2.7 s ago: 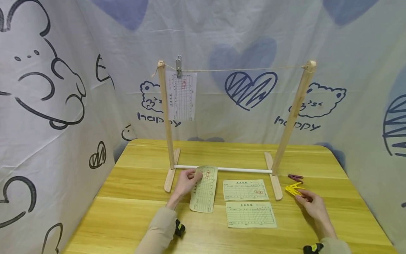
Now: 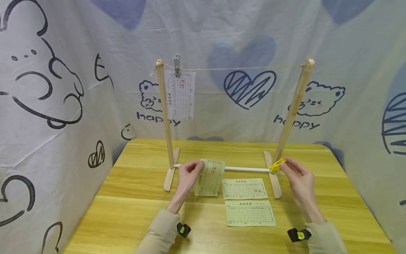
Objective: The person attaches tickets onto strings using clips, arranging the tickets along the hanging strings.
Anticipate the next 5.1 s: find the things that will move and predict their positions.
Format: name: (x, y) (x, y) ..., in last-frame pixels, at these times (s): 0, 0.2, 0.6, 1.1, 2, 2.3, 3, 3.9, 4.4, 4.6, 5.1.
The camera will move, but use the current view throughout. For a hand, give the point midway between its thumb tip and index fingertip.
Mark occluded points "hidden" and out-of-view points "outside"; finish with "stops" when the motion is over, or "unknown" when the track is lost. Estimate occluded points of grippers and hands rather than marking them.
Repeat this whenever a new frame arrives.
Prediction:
yellow paper ticket with red stamp: (210, 178) (211, 177) (212, 175) (213, 172) (214, 162) (214, 159) (212, 151) (211, 138) (210, 131) (210, 128) (210, 122)
yellow plastic clip: (277, 165) (276, 162) (272, 153) (262, 143) (245, 122) (241, 115) (235, 101) (232, 84) (227, 73) (225, 70) (221, 63)
left hand: (203, 161) (202, 160) (203, 157) (203, 153) (203, 143) (203, 141) (200, 133) (197, 120) (196, 113) (196, 110) (198, 103)
right hand: (277, 159) (276, 157) (271, 148) (262, 140) (244, 119) (240, 114) (233, 100) (230, 82) (224, 71) (222, 69) (218, 61)

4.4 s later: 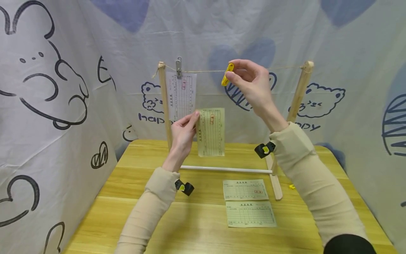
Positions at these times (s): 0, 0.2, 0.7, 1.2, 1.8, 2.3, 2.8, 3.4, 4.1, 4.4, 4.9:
yellow paper ticket with red stamp: (211, 132) (211, 129) (211, 123) (213, 118) (213, 112) (213, 108) (212, 106) stops
yellow plastic clip: (228, 75) (225, 72) (222, 65) (219, 60) (218, 57) (216, 58) (213, 60) (212, 62) (212, 66) stops
left hand: (198, 114) (197, 111) (199, 104) (200, 98) (201, 92) (200, 88) stops
right hand: (224, 73) (222, 70) (218, 63) (215, 58) (214, 54) (212, 54) (210, 55) (209, 57) stops

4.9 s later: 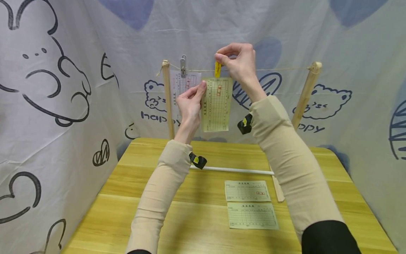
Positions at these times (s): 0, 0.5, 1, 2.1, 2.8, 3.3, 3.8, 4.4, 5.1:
right hand: (214, 58) (213, 61) (211, 63) (212, 64) stops

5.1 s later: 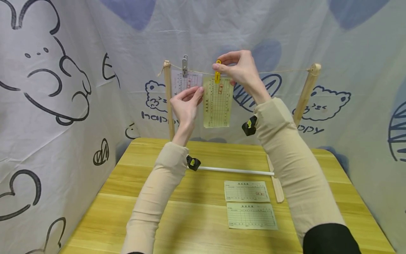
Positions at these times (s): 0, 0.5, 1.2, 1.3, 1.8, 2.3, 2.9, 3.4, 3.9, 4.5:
left hand: (200, 89) (199, 91) (198, 93) (198, 93) (199, 93) (198, 93) (197, 94) (196, 100) (197, 113) (202, 130)
right hand: (213, 67) (213, 68) (211, 67) (211, 67) (212, 67) (213, 68) (214, 67) (217, 66) (224, 71) (236, 91)

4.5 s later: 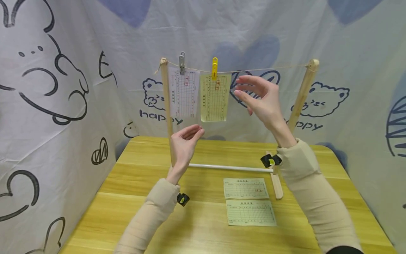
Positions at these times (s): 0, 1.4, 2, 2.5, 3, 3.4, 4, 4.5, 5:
left hand: (201, 128) (224, 168) (231, 181) (236, 190) (237, 192) (241, 197) (240, 200) (245, 200) (249, 205)
right hand: (234, 88) (264, 158) (273, 168) (283, 174) (291, 177) (294, 182) (296, 185) stops

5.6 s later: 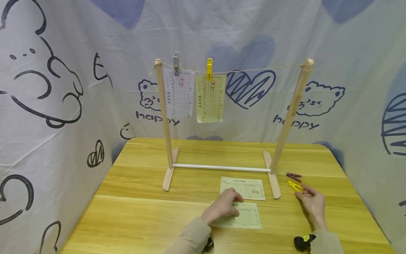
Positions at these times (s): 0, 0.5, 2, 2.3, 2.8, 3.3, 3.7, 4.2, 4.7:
pale yellow paper ticket without red stamp: (237, 215) (231, 214) (231, 212) (231, 212) (231, 213) (232, 213) (232, 211) (234, 204) (235, 197)
yellow plastic clip: (296, 186) (295, 187) (295, 187) (295, 186) (295, 186) (294, 186) (295, 183) (297, 183) (296, 176)
left hand: (237, 204) (241, 203) (241, 203) (241, 203) (240, 203) (241, 201) (240, 194) (237, 185) (233, 175)
right hand: (293, 186) (293, 186) (293, 187) (293, 187) (292, 186) (292, 186) (293, 183) (295, 178) (295, 171)

